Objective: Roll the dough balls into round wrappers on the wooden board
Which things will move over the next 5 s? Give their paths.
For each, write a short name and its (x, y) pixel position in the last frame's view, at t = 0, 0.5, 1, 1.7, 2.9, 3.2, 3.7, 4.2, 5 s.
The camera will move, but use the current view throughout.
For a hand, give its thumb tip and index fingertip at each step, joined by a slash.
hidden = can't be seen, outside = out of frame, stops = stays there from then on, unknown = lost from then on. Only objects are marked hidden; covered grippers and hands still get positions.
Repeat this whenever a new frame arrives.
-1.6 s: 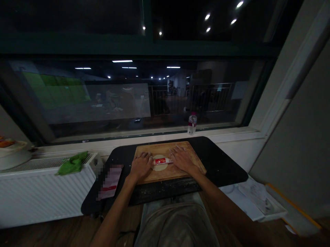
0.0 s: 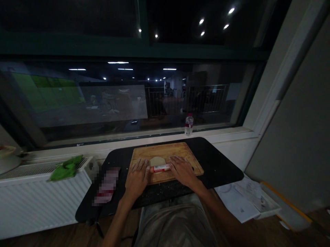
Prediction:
wooden rolling pin with red and white label: (160, 168) (159, 162) (158, 161) (157, 167) (157, 169) (157, 166) (159, 161) (159, 159) (158, 163)
left hand: (149, 168)/(149, 161) (147, 158)/(148, 153) (147, 157)/(149, 153) (146, 161)/(150, 156) (146, 159)/(149, 156) (147, 158)/(149, 156) (148, 157)/(149, 154) (147, 158)/(148, 155) (147, 158)/(147, 158)
right hand: (171, 164)/(168, 158) (167, 154)/(167, 146) (168, 154)/(167, 149) (166, 168)/(167, 162) (164, 172)/(164, 164) (166, 163)/(167, 159) (166, 152)/(166, 149) (164, 149)/(163, 147) (169, 155)/(168, 156)

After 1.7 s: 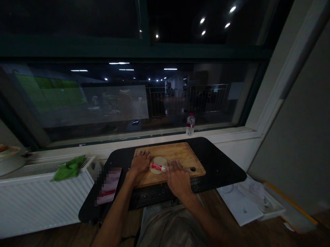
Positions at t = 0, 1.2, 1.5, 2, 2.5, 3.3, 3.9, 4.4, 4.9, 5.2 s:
wooden rolling pin with red and white label: (159, 167) (159, 170) (159, 166) (160, 162) (160, 159) (160, 164) (160, 168) (160, 171) (160, 171) (160, 169)
left hand: (148, 161)/(151, 156) (147, 159)/(150, 156) (148, 158)/(150, 156) (150, 157)/(150, 155) (148, 158)/(150, 155) (149, 159)/(148, 158) (147, 164)/(148, 162) (148, 167)/(149, 167) (148, 167)/(149, 164) (148, 164)/(149, 163)
right hand: (167, 169)/(168, 162) (165, 173)/(166, 164) (168, 164)/(168, 160) (168, 153)/(167, 149) (165, 149)/(165, 148) (170, 156)/(170, 156) (171, 163)/(170, 160) (172, 167)/(169, 161) (171, 167)/(170, 162) (171, 164)/(169, 159)

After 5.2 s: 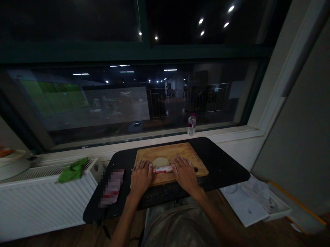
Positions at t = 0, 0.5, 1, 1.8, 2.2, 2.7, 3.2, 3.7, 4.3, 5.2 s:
wooden rolling pin with red and white label: (162, 169) (162, 164) (164, 162) (166, 164) stops
left hand: (151, 165)/(151, 164) (152, 158)/(150, 158) (158, 159)/(156, 158) (165, 171)/(164, 160) (163, 173)/(166, 158) (163, 171)/(167, 158) (164, 167)/(165, 159) (162, 171)/(166, 161) (164, 171)/(166, 160) (166, 170)/(167, 160)
right hand: (173, 165)/(171, 159) (171, 155)/(171, 155) (171, 151)/(171, 154) stops

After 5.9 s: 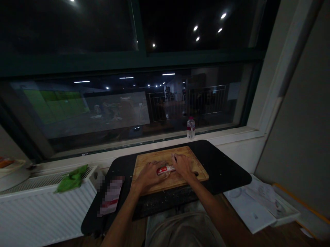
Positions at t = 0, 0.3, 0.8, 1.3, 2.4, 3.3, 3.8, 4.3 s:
left hand: (166, 171)/(165, 162) (153, 167)/(154, 163) (151, 171)/(152, 164) (151, 172)/(153, 167) (151, 166)/(152, 160) (147, 158)/(149, 155) unknown
right hand: (173, 155)/(174, 159) (174, 159)/(174, 160) (175, 162)/(175, 161) (177, 165)/(176, 160) (174, 159)/(173, 156) (168, 151)/(170, 152) (170, 155)/(170, 153) (172, 161)/(171, 158)

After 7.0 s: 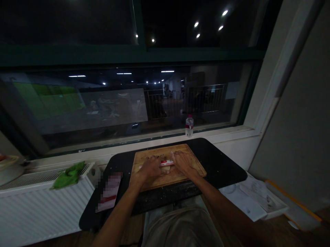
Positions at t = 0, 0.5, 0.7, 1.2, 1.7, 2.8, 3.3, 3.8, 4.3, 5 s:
wooden rolling pin with red and white label: (166, 163) (164, 165) (163, 165) (161, 162) (162, 164) (163, 167) (163, 169) (163, 172) (164, 173) (163, 175)
left hand: (167, 172)/(164, 157) (158, 160)/(158, 157) (153, 158)/(153, 157) (148, 157)/(149, 157) (150, 157)/(151, 158) (151, 165)/(154, 162) (151, 168)/(154, 162) (151, 168)/(153, 163) (151, 169)/(152, 164) (150, 170)/(152, 167)
right hand: (171, 153)/(173, 157) (170, 155)/(171, 157) (170, 157)/(168, 152) (168, 151)/(168, 147) (170, 153)/(168, 150) (174, 160)/(172, 155) (175, 164)/(174, 158) (175, 168)/(174, 160) (176, 171)/(173, 163) (175, 171)/(171, 165)

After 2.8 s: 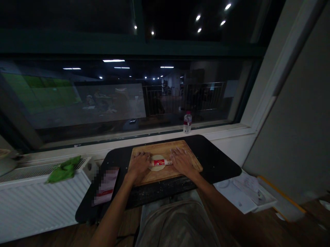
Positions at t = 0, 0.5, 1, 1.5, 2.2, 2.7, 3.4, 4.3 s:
wooden rolling pin with red and white label: (160, 163) (160, 165) (160, 167) (161, 168) (161, 170) (159, 162) (158, 164) (158, 168)
right hand: (171, 155)/(169, 151) (172, 159)/(171, 154) (173, 163)/(172, 155) (173, 166)/(171, 158) (172, 166)/(168, 160) (167, 151)/(167, 151) (168, 155)/(168, 155) (169, 166)/(168, 160)

